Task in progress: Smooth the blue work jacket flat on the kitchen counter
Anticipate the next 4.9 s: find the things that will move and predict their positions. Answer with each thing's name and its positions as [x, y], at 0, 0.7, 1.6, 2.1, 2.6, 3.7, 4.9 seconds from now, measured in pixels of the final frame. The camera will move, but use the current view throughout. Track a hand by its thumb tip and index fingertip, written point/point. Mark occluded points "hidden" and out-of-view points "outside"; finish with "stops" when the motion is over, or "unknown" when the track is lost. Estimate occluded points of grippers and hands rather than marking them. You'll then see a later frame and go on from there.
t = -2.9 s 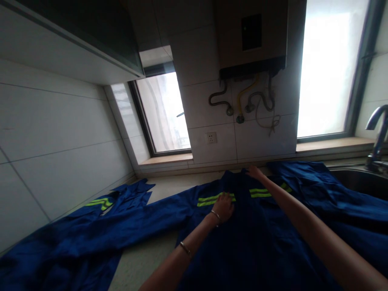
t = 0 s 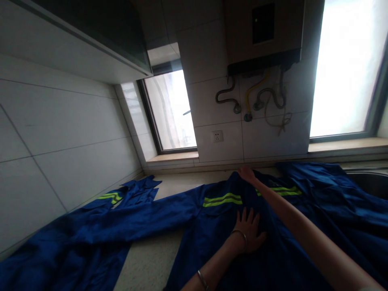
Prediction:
left hand: [269, 233]/[260, 213] [218, 194]/[216, 186] [195, 197]/[195, 190] stops
right hand: [240, 171]/[241, 171] [233, 177]/[231, 174] [287, 170]/[286, 171] [321, 182]/[328, 187] [283, 172]/[281, 173] [265, 171]/[265, 170] unknown

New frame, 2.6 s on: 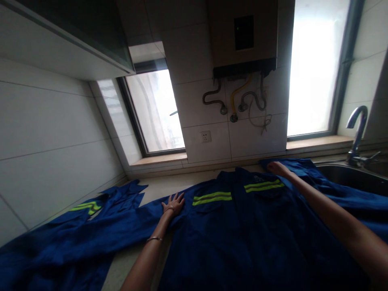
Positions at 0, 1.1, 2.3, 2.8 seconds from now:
left hand: [184, 199]/[183, 193] [184, 199]/[183, 194] [183, 198]/[182, 191] [213, 206]/[212, 196]
right hand: [266, 168]/[264, 170] [250, 169]/[251, 168] unknown

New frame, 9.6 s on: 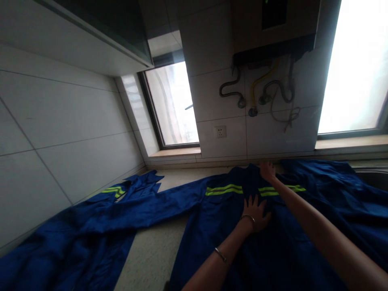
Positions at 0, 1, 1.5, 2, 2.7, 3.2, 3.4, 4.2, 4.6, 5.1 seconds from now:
blue work jacket with yellow stripes: [258, 229] [259, 227] [257, 230] [257, 233] [271, 259] [273, 266] [272, 265] outside [278, 278] [257, 235]
left hand: [271, 213]/[266, 200] [213, 188]/[212, 181] unknown
right hand: [261, 168]/[261, 166] [231, 174]/[231, 169] [231, 177]/[235, 172] [242, 204]/[241, 194] [301, 290]/[285, 282] outside outside outside outside [260, 191]/[262, 181]

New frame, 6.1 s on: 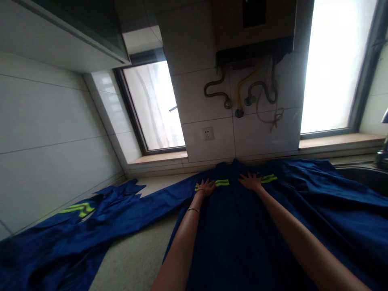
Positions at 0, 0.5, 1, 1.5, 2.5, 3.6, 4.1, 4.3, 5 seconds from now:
blue work jacket with yellow stripes: [242, 224] [240, 217] [242, 218] [245, 229] [253, 254] [243, 229] [245, 228] stops

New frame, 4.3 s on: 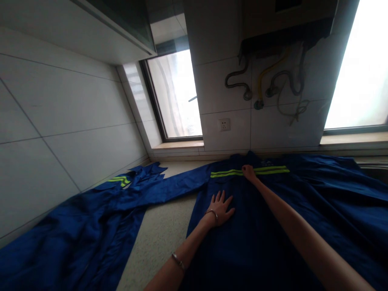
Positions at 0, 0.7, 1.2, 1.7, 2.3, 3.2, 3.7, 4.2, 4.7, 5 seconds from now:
blue work jacket with yellow stripes: [257, 208] [256, 208] [256, 207] [256, 207] [255, 208] [258, 227] [261, 232] [265, 242] [265, 241] [268, 244]
right hand: [244, 168]/[242, 168] [242, 169]/[241, 172] [241, 171]/[242, 171] [239, 171]/[240, 171] [240, 172]/[241, 172] outside outside outside outside outside

